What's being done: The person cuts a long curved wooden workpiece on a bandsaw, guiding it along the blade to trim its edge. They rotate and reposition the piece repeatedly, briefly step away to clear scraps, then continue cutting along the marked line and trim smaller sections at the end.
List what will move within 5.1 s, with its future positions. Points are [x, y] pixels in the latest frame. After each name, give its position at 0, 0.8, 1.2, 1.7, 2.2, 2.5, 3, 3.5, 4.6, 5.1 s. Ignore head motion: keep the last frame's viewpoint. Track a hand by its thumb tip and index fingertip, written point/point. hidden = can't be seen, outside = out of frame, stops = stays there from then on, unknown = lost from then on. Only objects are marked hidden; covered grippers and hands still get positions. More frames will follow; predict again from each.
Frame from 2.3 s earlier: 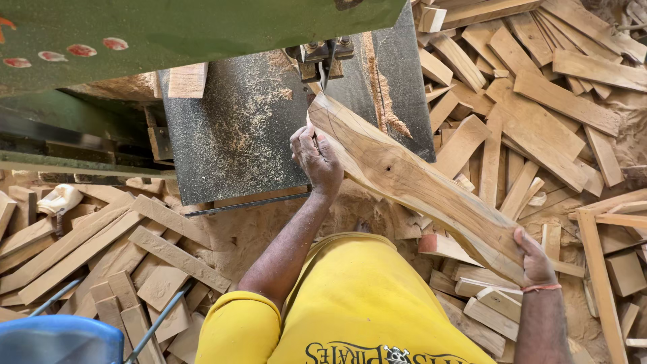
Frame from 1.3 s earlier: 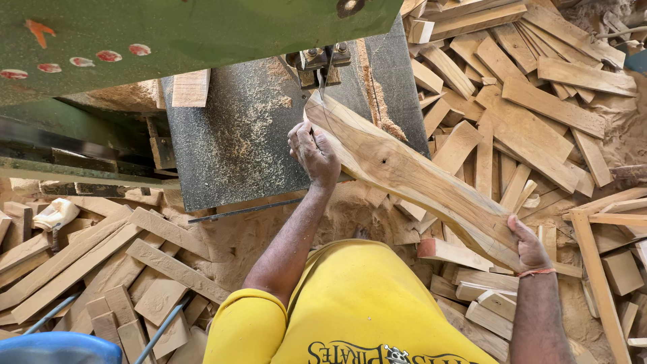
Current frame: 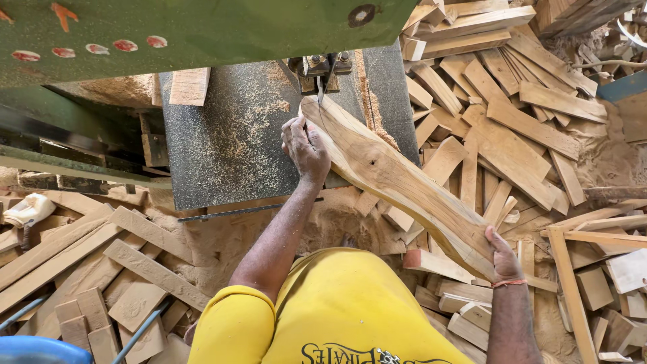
long curved wooden plank: [405, 186] [405, 184] [401, 183] [397, 183] [394, 184] [390, 184] [385, 184] [383, 183] [378, 190] [374, 188]
left hand: [310, 127]/[303, 116] [310, 122]/[303, 111] [308, 120]/[302, 108] [307, 118]/[300, 105] [305, 114]/[300, 101] [304, 110]/[299, 98] [302, 105]/[298, 92] [302, 102]/[298, 89] [304, 106]/[300, 95] [304, 101]/[302, 89]
right hand: [491, 227]/[476, 223] [490, 226]/[474, 224] [485, 228]/[470, 224] [481, 229]/[464, 226] [475, 235]/[456, 229] [472, 236]/[453, 230] [465, 240]/[449, 233] [459, 243]/[441, 238] [437, 264]/[439, 255] [427, 265]/[428, 252]

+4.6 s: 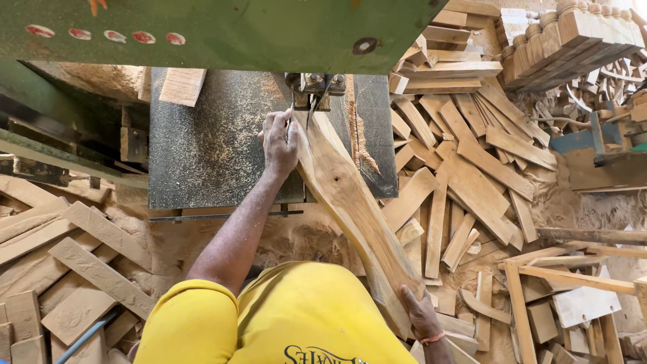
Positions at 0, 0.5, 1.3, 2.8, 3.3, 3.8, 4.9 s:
long curved wooden plank: [355, 210] [351, 208] [350, 212] [338, 208] [336, 205] [348, 214] [334, 205]
left hand: [292, 121]/[289, 110] [293, 116]/[292, 105] [291, 118]/[290, 107] [295, 110]/[297, 106] [299, 102]/[300, 104] [295, 119]/[294, 110] [299, 108]/[299, 104]
right hand: [405, 288]/[406, 280] [395, 288]/[397, 275] [393, 294]/[397, 281] [370, 298]/[377, 285] [364, 298]/[372, 283] [392, 301]/[395, 286] [360, 302]/[366, 287]

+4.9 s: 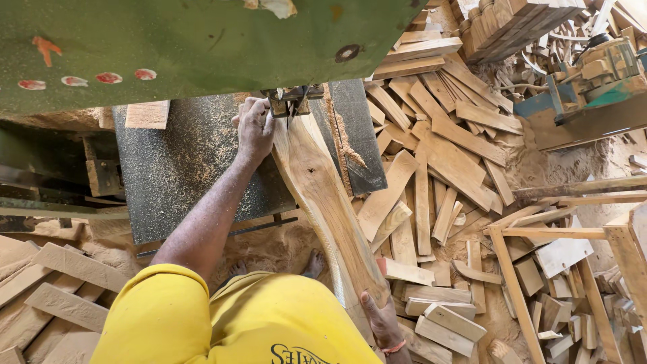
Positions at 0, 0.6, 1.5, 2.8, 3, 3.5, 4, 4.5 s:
long curved wooden plank: [325, 203] [320, 202] [318, 195] [322, 189] [319, 187] [324, 194] [318, 188] [311, 185]
left hand: [274, 111]/[273, 107] [276, 104]/[269, 112] [288, 191]/[279, 177] [301, 185]/[279, 197] [298, 181]/[278, 195] [303, 190]/[279, 196] [297, 182]/[276, 192] [292, 176]/[274, 187]
right hand: [365, 294]/[367, 278] [353, 299]/[358, 284] [341, 293]/[348, 276] [359, 283]/[363, 262] [354, 279]/[357, 260] [363, 287]/[366, 264] [346, 291]/[348, 270] [334, 290]/[343, 267]

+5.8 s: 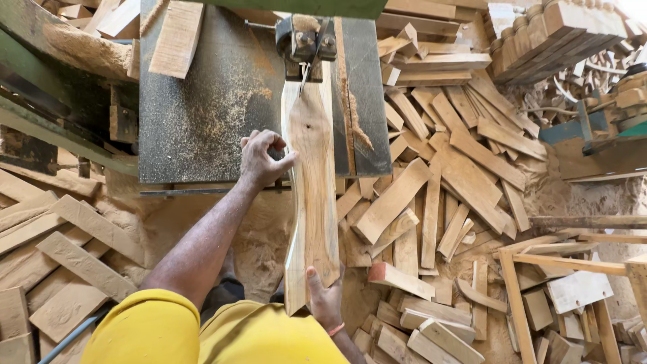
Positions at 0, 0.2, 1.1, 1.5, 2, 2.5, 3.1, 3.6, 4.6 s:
long curved wooden plank: [312, 161] [313, 161] [310, 153] [311, 152] [310, 149] [307, 149] [312, 149] [312, 144] [315, 144]
left hand: [295, 155]/[282, 149] [295, 157]/[281, 155] [296, 147]/[282, 154] [297, 153]/[284, 154] [295, 153]/[282, 157] [292, 167]/[280, 137] [301, 173]/[288, 142] [298, 166]/[287, 137] [300, 167]/[289, 136]
right hand: [311, 271]/[325, 255] [311, 271]/[326, 256] [305, 264]/[321, 251] [305, 262]/[321, 248] [301, 260]/[318, 246] [305, 255]/[315, 236] [324, 256]/[326, 243] [320, 247]/[319, 238] [331, 248]/[332, 234]

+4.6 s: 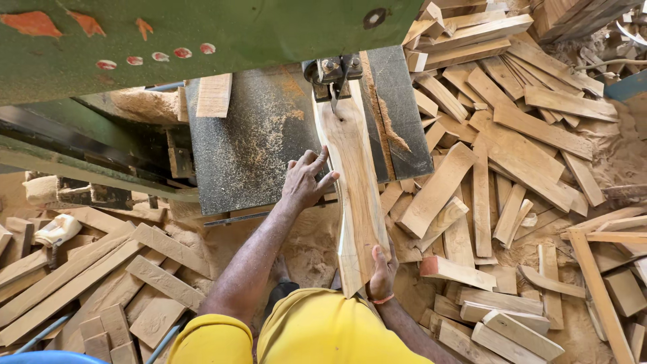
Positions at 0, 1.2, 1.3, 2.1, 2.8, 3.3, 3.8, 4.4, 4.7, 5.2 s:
long curved wooden plank: [350, 150] [345, 143] [344, 143] [344, 136] [344, 133] [343, 132] [341, 130] stops
left hand: [338, 176]/[323, 146] [335, 167]/[319, 138] [334, 166]/[318, 136] [337, 171]/[320, 141] [336, 166]/[322, 137] [333, 161]/[320, 135] [333, 158]/[320, 135] [337, 167]/[319, 142] [336, 163]/[320, 141] [334, 158]/[322, 142]
right hand: [379, 250]/[378, 236] [372, 242]/[374, 226] [371, 240]/[373, 223] [369, 234]/[371, 218] [370, 229]/[370, 215] [367, 224]/[369, 209] [365, 221]/[367, 205] [362, 216]/[363, 200] [361, 213]/[363, 198] [362, 207]/[362, 195]

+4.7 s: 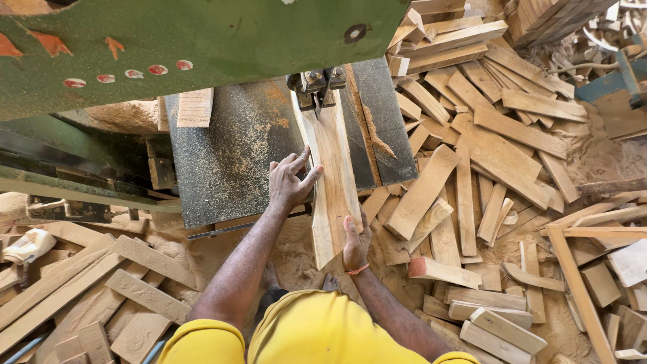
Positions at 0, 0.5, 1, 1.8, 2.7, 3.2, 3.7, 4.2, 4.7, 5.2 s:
long curved wooden plank: [327, 135] [326, 133] [326, 130] [326, 128] [324, 122] [327, 122] [328, 123] [323, 131] stops
left hand: [323, 170]/[306, 148] [321, 165]/[308, 148] [320, 169]/[308, 149] [317, 168]/[307, 149] [314, 159]/[306, 145] [322, 178]/[309, 153] [334, 229]/[304, 183] [334, 232]/[301, 192] [331, 228]/[299, 188] [332, 224]/[300, 184]
right hand: [349, 219]/[350, 204] [349, 213]/[350, 201] [347, 209]/[348, 193] [348, 201]/[347, 187] [344, 190]/[345, 176] [346, 185]/[345, 174] [347, 187]/[354, 180] [354, 184]/[350, 173] [351, 179]/[347, 168] [352, 174]/[349, 164]

